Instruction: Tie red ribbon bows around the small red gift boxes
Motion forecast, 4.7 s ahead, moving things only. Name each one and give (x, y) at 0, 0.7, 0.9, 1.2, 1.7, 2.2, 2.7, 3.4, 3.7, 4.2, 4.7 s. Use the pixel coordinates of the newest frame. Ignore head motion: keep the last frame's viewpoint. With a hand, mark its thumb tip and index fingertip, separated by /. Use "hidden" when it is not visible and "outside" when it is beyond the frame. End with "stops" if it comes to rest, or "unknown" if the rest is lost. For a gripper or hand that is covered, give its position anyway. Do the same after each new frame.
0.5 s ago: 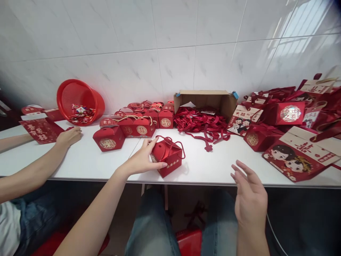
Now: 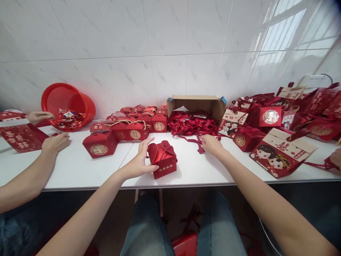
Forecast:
small red gift box with cord handle: (163, 159) (162, 155) (160, 155) (155, 154) (157, 159) (161, 157) (161, 159) (160, 165) stops
red ribbon: (197, 142) (198, 132) (189, 136) (182, 137) (201, 183) (203, 174) (199, 172) (206, 168) (206, 168) (193, 170) (171, 124)
left hand: (158, 165)/(155, 137) (158, 160)/(164, 163) (162, 156)/(167, 153) (182, 153)/(182, 153) (178, 170)/(180, 172) (163, 155)/(163, 154) (160, 148)/(160, 142) (159, 157)/(169, 148) (164, 151)/(169, 148) (162, 140)/(167, 142) (153, 153)/(153, 151)
right hand: (203, 143)/(200, 142) (200, 113)/(201, 113) (195, 106)/(197, 107) (191, 114)/(191, 114) (175, 163)/(171, 162) (180, 136)/(186, 147) (174, 138)/(182, 146) (176, 141)/(185, 148) (175, 140)/(184, 146) (166, 142)/(162, 142) (178, 101)/(177, 98)

